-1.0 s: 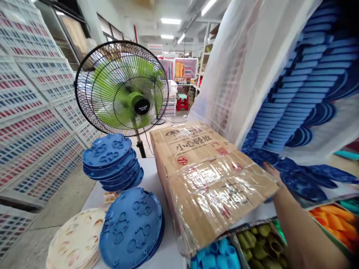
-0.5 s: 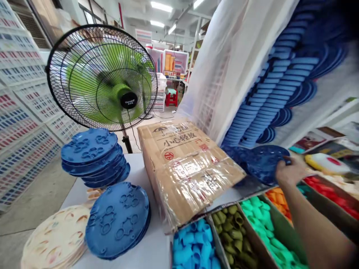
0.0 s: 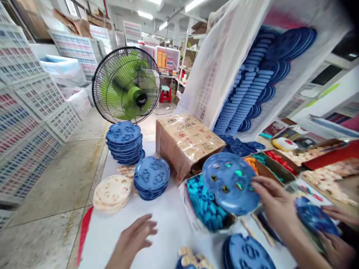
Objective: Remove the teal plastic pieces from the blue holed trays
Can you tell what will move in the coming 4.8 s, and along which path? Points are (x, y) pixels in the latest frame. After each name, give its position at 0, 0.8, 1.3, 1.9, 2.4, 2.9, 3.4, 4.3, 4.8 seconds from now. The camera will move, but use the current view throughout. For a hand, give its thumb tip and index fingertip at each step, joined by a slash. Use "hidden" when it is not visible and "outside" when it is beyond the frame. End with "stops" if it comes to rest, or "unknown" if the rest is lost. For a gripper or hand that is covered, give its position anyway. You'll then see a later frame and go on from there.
blue round holed tray: (231, 183) outside outside hidden hidden hidden hidden hidden hidden
left hand: (144, 224)/(148, 217) outside outside unknown
right hand: (251, 185)/(251, 180) (210, 200)/(209, 197) outside outside unknown

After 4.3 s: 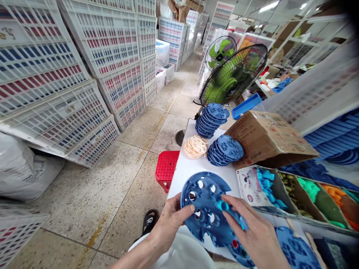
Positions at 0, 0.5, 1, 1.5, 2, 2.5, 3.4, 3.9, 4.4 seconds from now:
blue round holed tray: (209, 208) (209, 210) (212, 213) (215, 215) (215, 216) (213, 215) (216, 215) (216, 200) (237, 190)
teal plastic tube piece: (223, 205) (224, 208) (226, 212) (229, 214) (228, 214) (227, 213) (230, 214) (229, 198) (244, 186)
left hand: (195, 206)/(199, 198) (196, 208)/(198, 199) (199, 213)/(201, 203) (202, 213)/(203, 203) (200, 214)/(202, 207) (199, 213)/(201, 203) (200, 210)/(201, 201) (212, 196)/(204, 188) (227, 188)/(220, 181)
right hand: (229, 209)/(225, 197) (230, 214)/(224, 201) (233, 219)/(227, 207) (230, 220)/(235, 208) (229, 221)/(234, 206) (233, 219)/(232, 205) (246, 225)/(239, 213) (312, 212)/(306, 209) (298, 189)/(299, 193)

